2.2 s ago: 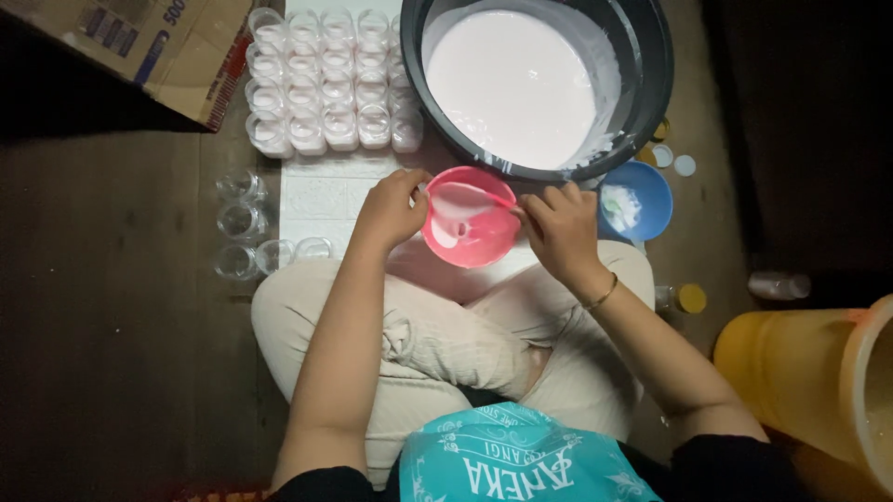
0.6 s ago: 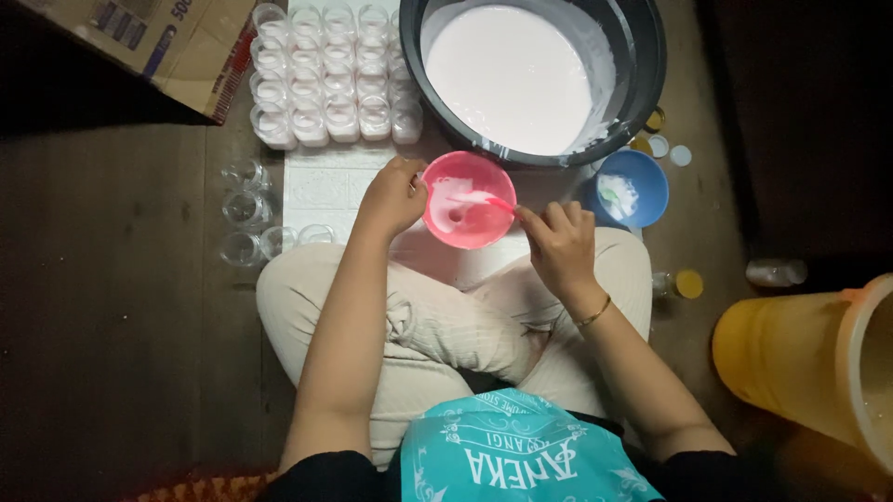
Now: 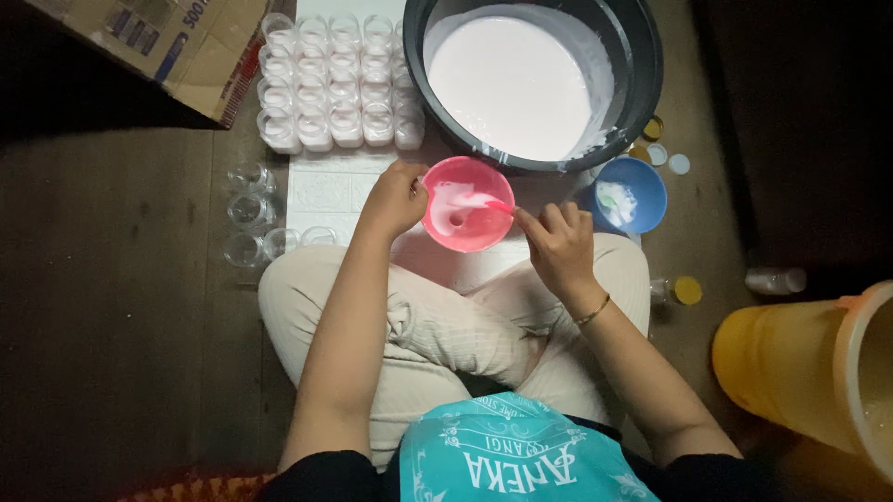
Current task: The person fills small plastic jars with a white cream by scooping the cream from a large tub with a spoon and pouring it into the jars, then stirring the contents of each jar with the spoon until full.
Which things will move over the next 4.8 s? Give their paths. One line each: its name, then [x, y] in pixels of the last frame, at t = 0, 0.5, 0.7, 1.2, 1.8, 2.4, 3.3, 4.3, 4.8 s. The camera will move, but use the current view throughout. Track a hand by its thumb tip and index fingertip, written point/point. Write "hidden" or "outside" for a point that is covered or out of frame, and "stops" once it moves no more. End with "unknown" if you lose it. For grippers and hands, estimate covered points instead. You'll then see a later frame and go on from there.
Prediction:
pink plastic spoon: [493, 204] [492, 196] [489, 183] [469, 198] [472, 174] [478, 207] [474, 203] [466, 179] [472, 183]
right hand: [520, 221]/[519, 217] [524, 217]/[519, 211] [519, 203]/[517, 195] [492, 204]/[482, 203] [508, 192]/[493, 182] [505, 231]/[492, 221] [509, 221]/[491, 210] [504, 201]/[485, 187] [504, 208]/[488, 192]

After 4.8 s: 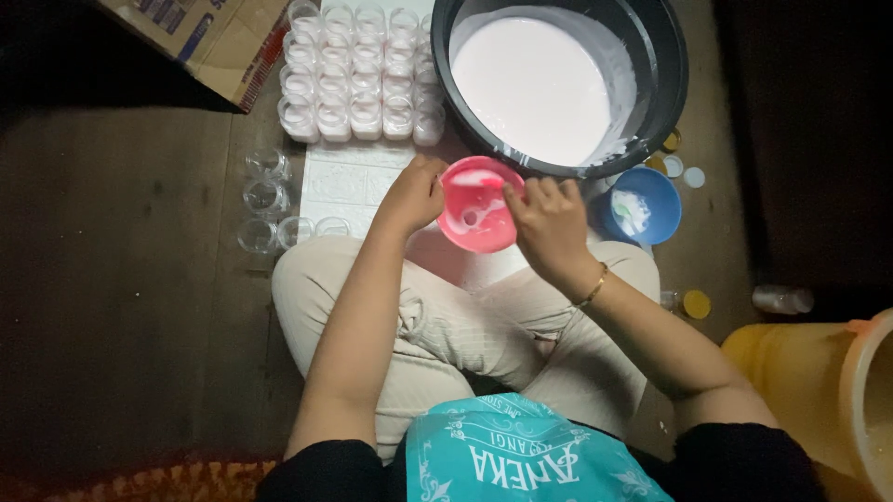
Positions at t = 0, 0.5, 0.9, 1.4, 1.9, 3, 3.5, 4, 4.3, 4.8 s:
pink plastic spoon: [493, 183] [492, 212] [493, 179] [487, 181] [498, 183] [492, 208] [493, 193] [500, 188] [494, 212] [493, 218]
right hand: [524, 210]/[508, 193] [526, 238]/[506, 221] [527, 220]/[509, 189] [524, 217]/[503, 191] [526, 215]/[515, 197] [516, 234]/[510, 226] [522, 228]/[507, 210] [526, 222]/[514, 203] [520, 243]/[506, 228] [517, 247]/[508, 235]

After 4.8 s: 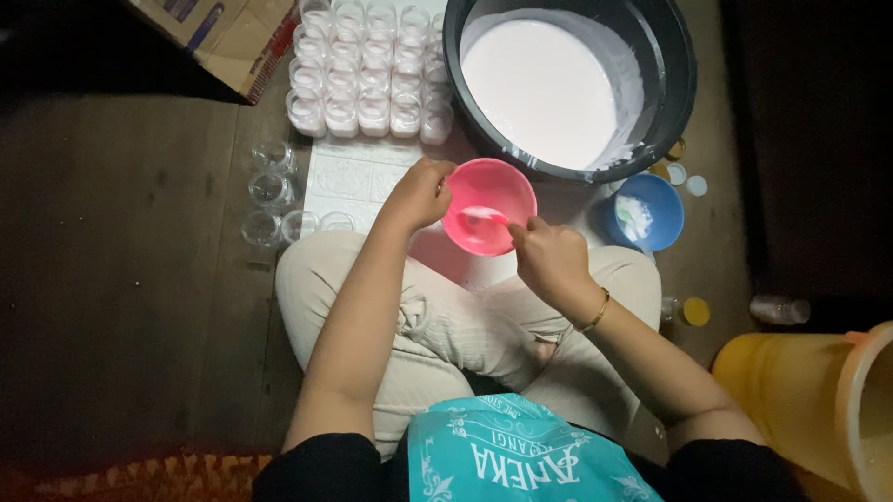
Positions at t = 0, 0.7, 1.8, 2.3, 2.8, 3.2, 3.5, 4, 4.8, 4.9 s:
pink plastic spoon: [500, 219] [494, 186] [495, 210] [515, 183] [500, 192] [499, 213] [499, 216] [500, 219] [515, 184] [505, 210]
right hand: [522, 248]/[514, 236] [530, 215]/[508, 201] [522, 224]/[511, 217] [546, 216]/[530, 196] [532, 226]/[514, 206] [529, 235]/[512, 222] [513, 232]/[518, 232] [519, 244]/[512, 235] [536, 220]/[525, 201] [525, 230]/[520, 221]

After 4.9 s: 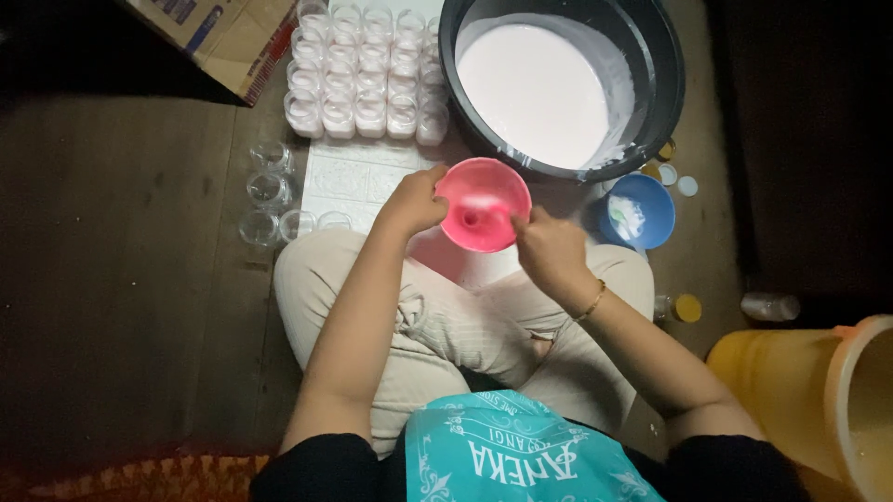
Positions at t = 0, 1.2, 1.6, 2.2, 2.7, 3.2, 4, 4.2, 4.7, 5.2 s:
pink plastic spoon: [501, 208] [490, 194] [494, 205] [513, 181] [492, 210] [494, 208] [491, 207] [503, 177] [502, 184] [497, 186]
right hand: [521, 227]/[516, 218] [525, 222]/[506, 208] [525, 229]/[511, 219] [536, 218]/[524, 196] [517, 234]/[507, 227] [521, 227]/[510, 221] [521, 231]/[508, 222] [527, 211]/[515, 192] [527, 218]/[515, 199] [522, 218]/[509, 200]

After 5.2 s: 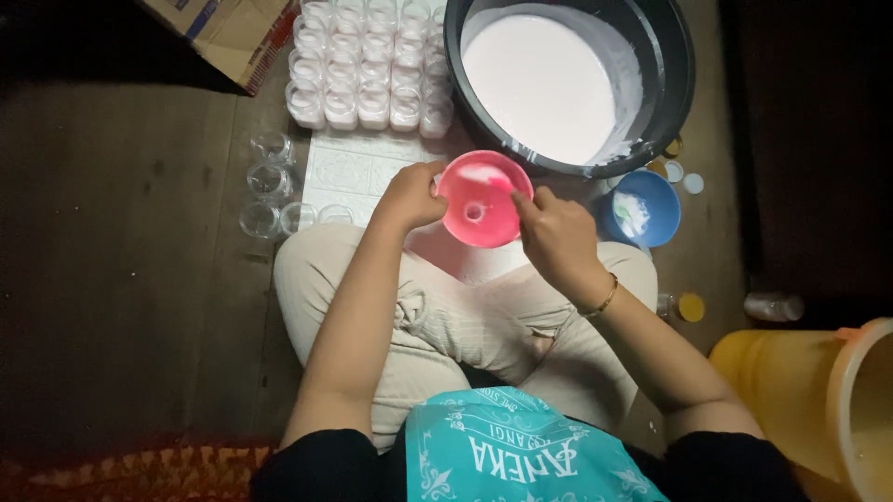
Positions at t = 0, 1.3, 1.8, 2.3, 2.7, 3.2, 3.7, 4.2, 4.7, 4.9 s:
pink plastic spoon: [501, 183] [497, 211] [497, 210] [504, 181] [502, 198] [503, 186] [506, 183] [507, 224] [506, 183] [496, 204]
left hand: [440, 203]/[449, 174] [440, 201]/[447, 171] [443, 202]/[449, 174] [450, 179]/[461, 164] [447, 183]/[459, 170] [442, 184]/[453, 166] [442, 186]/[453, 170] [442, 191]/[444, 173] [440, 188]/[450, 167] [437, 155]/[439, 135]
right hand: [527, 216]/[513, 197] [522, 234]/[512, 223] [523, 232]/[515, 228] [532, 211]/[518, 194] [523, 224]/[516, 212] [525, 213]/[521, 204] [528, 211]/[522, 198] [532, 243]/[530, 242] [530, 209]/[522, 201] [522, 223]/[513, 217]

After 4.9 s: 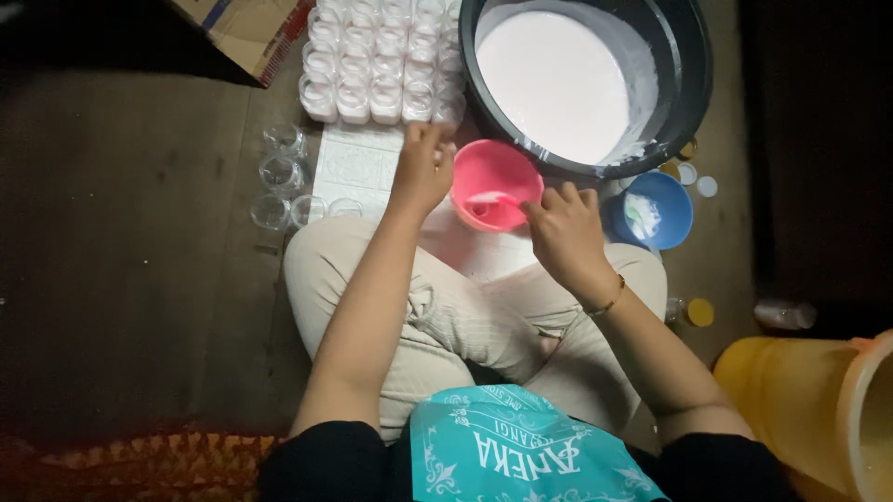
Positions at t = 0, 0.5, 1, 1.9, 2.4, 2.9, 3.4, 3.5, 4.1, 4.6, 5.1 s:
pink plastic funnel: [497, 185] [496, 197] [495, 200] [494, 199] [495, 201] [492, 205] [493, 201] [492, 199] [492, 202] [494, 201] [496, 189]
pink plastic spoon: [508, 201] [507, 204] [507, 207] [499, 192] [505, 183] [510, 177] [509, 177] [500, 192] [502, 215] [505, 211] [517, 202]
left hand: [450, 150]/[453, 130] [454, 175]/[471, 162] [461, 166]/[468, 156] [451, 174]/[461, 164] [458, 172]/[470, 158] [459, 170]/[471, 156] [458, 168]/[472, 156] [458, 169]/[472, 156] [461, 168]/[473, 156] [461, 167]/[469, 155] [455, 162]/[463, 155]
right hand: [534, 221]/[525, 215] [536, 224]/[525, 217] [535, 222]/[525, 218] [529, 214]/[516, 202] [536, 205]/[525, 194] [542, 199]/[530, 188] [536, 211]/[526, 193] [533, 214]/[519, 203] [526, 234]/[513, 227] [539, 229]/[524, 222] [538, 224]/[536, 218]

